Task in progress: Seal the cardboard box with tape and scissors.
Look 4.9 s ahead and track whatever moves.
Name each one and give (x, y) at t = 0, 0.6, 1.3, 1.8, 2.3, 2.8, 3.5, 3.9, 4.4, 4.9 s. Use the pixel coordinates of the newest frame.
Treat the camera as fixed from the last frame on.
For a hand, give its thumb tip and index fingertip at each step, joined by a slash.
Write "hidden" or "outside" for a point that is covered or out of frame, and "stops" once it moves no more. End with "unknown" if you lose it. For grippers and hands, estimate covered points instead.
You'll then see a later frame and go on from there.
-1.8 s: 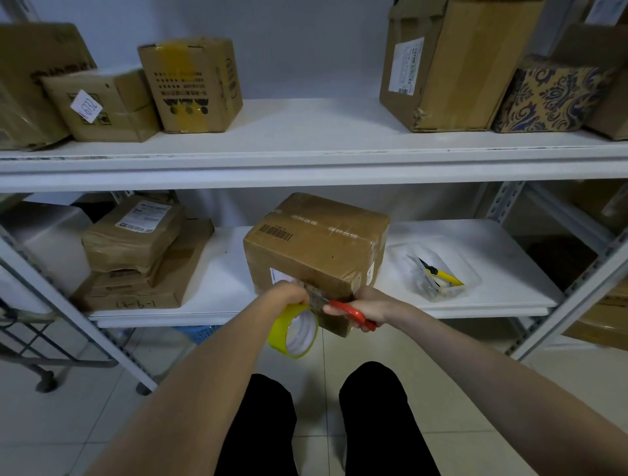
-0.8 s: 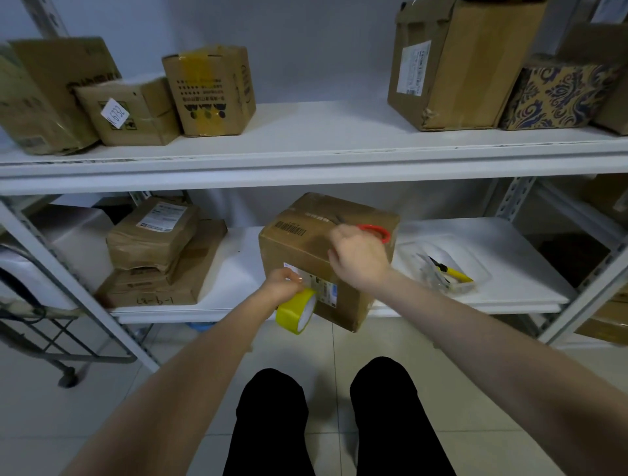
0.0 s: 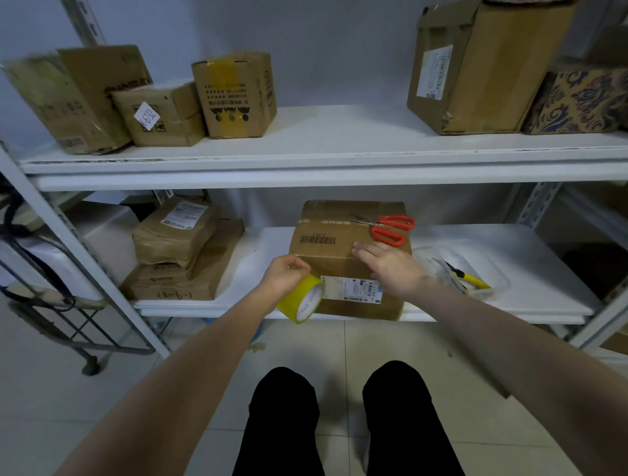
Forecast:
yellow tape roll: (301, 298) (312, 293) (320, 315) (320, 304) (314, 280) (321, 280) (311, 282) (311, 287) (311, 286) (306, 302)
left hand: (306, 268)/(311, 268) (316, 272)/(317, 263) (322, 284)/(314, 289) (321, 272)/(316, 276) (315, 249)/(314, 253) (313, 251)/(303, 254) (304, 243)/(316, 241) (309, 249)/(315, 253) (305, 264)/(298, 272) (308, 275)/(300, 285)
right hand: (380, 272)/(352, 248) (318, 261)/(320, 268) (330, 240)/(332, 245) (322, 228)/(328, 231) (323, 221)/(328, 224) (317, 228)/(324, 230) (331, 242)/(317, 237) (332, 243)/(324, 233) (314, 250)/(318, 246) (309, 253)/(317, 244)

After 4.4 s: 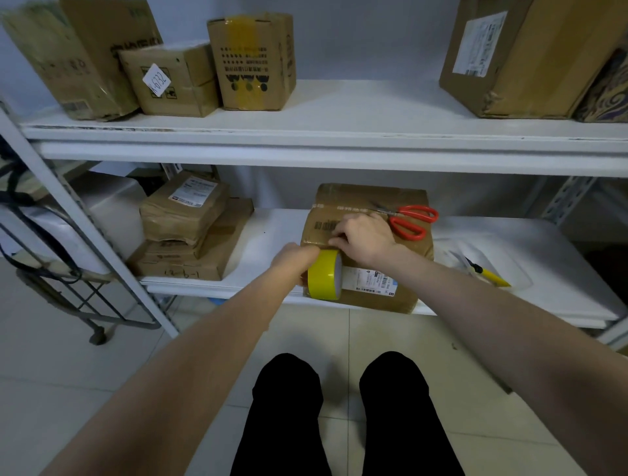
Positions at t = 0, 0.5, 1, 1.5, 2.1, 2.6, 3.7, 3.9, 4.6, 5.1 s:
yellow tape roll: (325, 275) (318, 291) (320, 300) (320, 298) (319, 297) (320, 297) (322, 298) (325, 299) (321, 301) (318, 301)
red-handled scissors: (406, 219) (406, 219) (406, 219) (406, 219) (406, 219) (406, 219) (395, 281) (383, 284) (356, 270) (361, 272)
left hand: (320, 252)/(311, 260) (322, 264)/(312, 274) (326, 270)/(317, 279) (324, 271)/(309, 279) (314, 265)/(315, 268) (323, 265)/(320, 270) (319, 275)/(321, 272) (314, 275)/(317, 273) (317, 271)/(316, 271) (320, 272)/(316, 271)
right hand: (330, 237)/(333, 234) (323, 240)/(332, 231) (326, 241)/(334, 232) (313, 248)/(330, 228) (334, 256)/(334, 230) (325, 246)/(332, 232) (368, 281)/(406, 291) (353, 286)/(393, 293) (335, 273)/(368, 285) (337, 280)/(362, 290)

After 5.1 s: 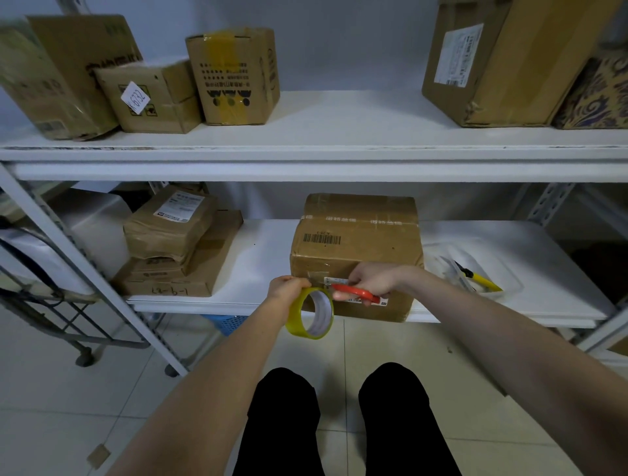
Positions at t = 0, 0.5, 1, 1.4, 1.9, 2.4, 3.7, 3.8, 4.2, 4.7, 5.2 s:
brown cardboard box with barcode and shipping label: (357, 252) (357, 252) (357, 252) (357, 257) (355, 251) (353, 258) (353, 258) (353, 258) (356, 254) (363, 256) (363, 268)
yellow tape roll: (310, 313) (285, 322) (288, 303) (272, 298) (279, 287) (277, 208) (268, 190) stops
red-handled scissors: (349, 292) (359, 295) (448, 250) (388, 238) (388, 238) (388, 238) (388, 238) (388, 238) (385, 232) (435, 149) (404, 130)
left hand: (311, 285)/(307, 283) (296, 288)/(288, 288) (296, 274)/(294, 274) (276, 273)/(275, 270) (279, 259)/(282, 258) (282, 185)/(270, 173) (189, 202)/(231, 210) (211, 228)/(243, 234) (304, 261)/(304, 256) (319, 265)/(317, 245) (316, 258)/(323, 254)
right hand: (328, 294)/(354, 303) (330, 284)/(352, 292) (353, 237)/(359, 221) (316, 269)/(308, 228) (335, 258)/(313, 241) (293, 180)/(295, 187) (315, 162)/(315, 161) (331, 203)/(329, 198) (372, 235)/(388, 235) (416, 157)/(431, 155) (367, 174)/(360, 175)

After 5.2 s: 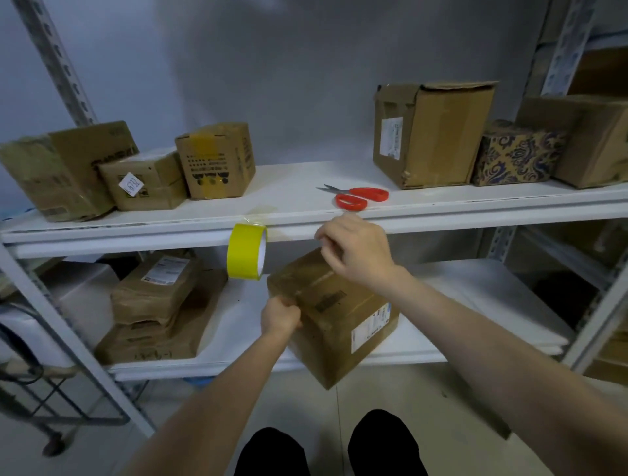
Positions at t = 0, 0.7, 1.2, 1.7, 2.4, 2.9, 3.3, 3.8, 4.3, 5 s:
brown cardboard box with barcode and shipping label: (334, 314) (333, 306) (333, 303) (332, 301) (334, 301) (338, 311) stops
yellow tape roll: (247, 251) (247, 251) (247, 251) (247, 251) (247, 251) (247, 251) (247, 251) (247, 251) (246, 252) (252, 237)
left hand: (293, 309)/(299, 305) (280, 307)/(265, 284) (278, 289)/(264, 278) (267, 275)/(274, 283) (281, 275)/(279, 268) (306, 275)/(292, 278) (278, 283)/(279, 291) (207, 252)/(225, 252) (243, 218)/(233, 225) (242, 204)/(239, 205)
right hand: (324, 234)/(319, 235) (316, 349)/(371, 289) (327, 341)/(379, 296) (348, 358)/(385, 297) (376, 283)/(377, 277) (375, 269)/(378, 267) (344, 273)/(337, 271) (278, 306)/(273, 281) (282, 246)/(283, 246) (293, 230)/(272, 201)

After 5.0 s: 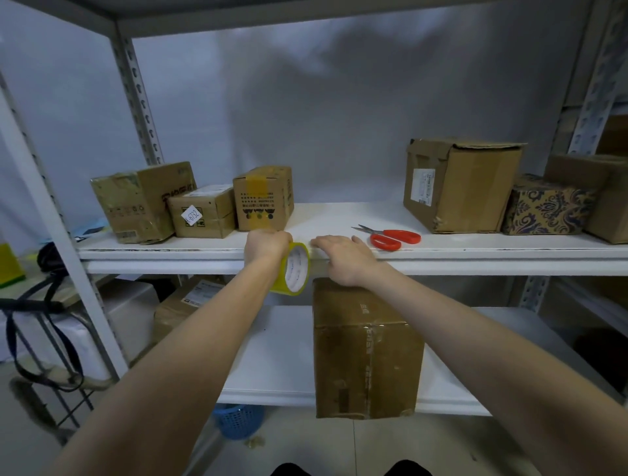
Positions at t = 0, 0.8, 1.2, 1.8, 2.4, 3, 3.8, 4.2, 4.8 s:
yellow tape roll: (291, 268) (287, 335) (297, 338) (276, 322) (293, 330) (308, 358) (312, 366) (316, 382) (320, 377)
left hand: (287, 238)/(285, 239) (307, 300)/(310, 307) (316, 310)/(315, 311) (296, 296)/(293, 302) (308, 305)/(302, 307) (323, 326)/(326, 302) (334, 341)/(321, 342) (334, 349)/(318, 359) (317, 327)/(322, 321)
right hand: (329, 264)/(311, 237) (331, 281)/(333, 304) (341, 302)/(345, 315) (348, 287)/(350, 291) (352, 288)/(355, 283) (330, 307)/(339, 302) (326, 319)/(348, 292) (329, 317)/(347, 290) (334, 317)/(333, 311)

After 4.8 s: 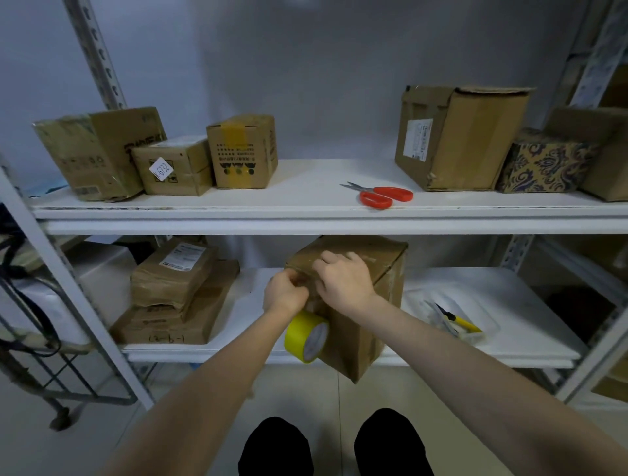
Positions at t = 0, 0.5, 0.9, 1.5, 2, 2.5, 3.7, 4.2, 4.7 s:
yellow tape roll: (307, 337) (308, 337) (307, 334) (308, 336) (304, 333) (301, 337) (282, 341) (290, 328) (288, 334)
red-handled scissors: (379, 195) (369, 194) (359, 202) (367, 344) (349, 335) (336, 331) (335, 299) (361, 198) (369, 199)
left hand: (303, 288)/(309, 283) (307, 275)/(316, 273) (294, 295)/(293, 306) (311, 309)/(312, 309) (305, 303)/(308, 304) (308, 305)/(307, 307) (306, 316)/(296, 314) (301, 301)/(306, 303) (298, 305)/(300, 308)
right hand: (321, 278)/(320, 272) (369, 191)/(385, 193) (351, 204)/(370, 205) (342, 339)/(375, 353) (323, 326)/(348, 345) (313, 315)/(336, 340) (319, 306)/(340, 316) (352, 194)/(373, 192) (315, 291)/(324, 257)

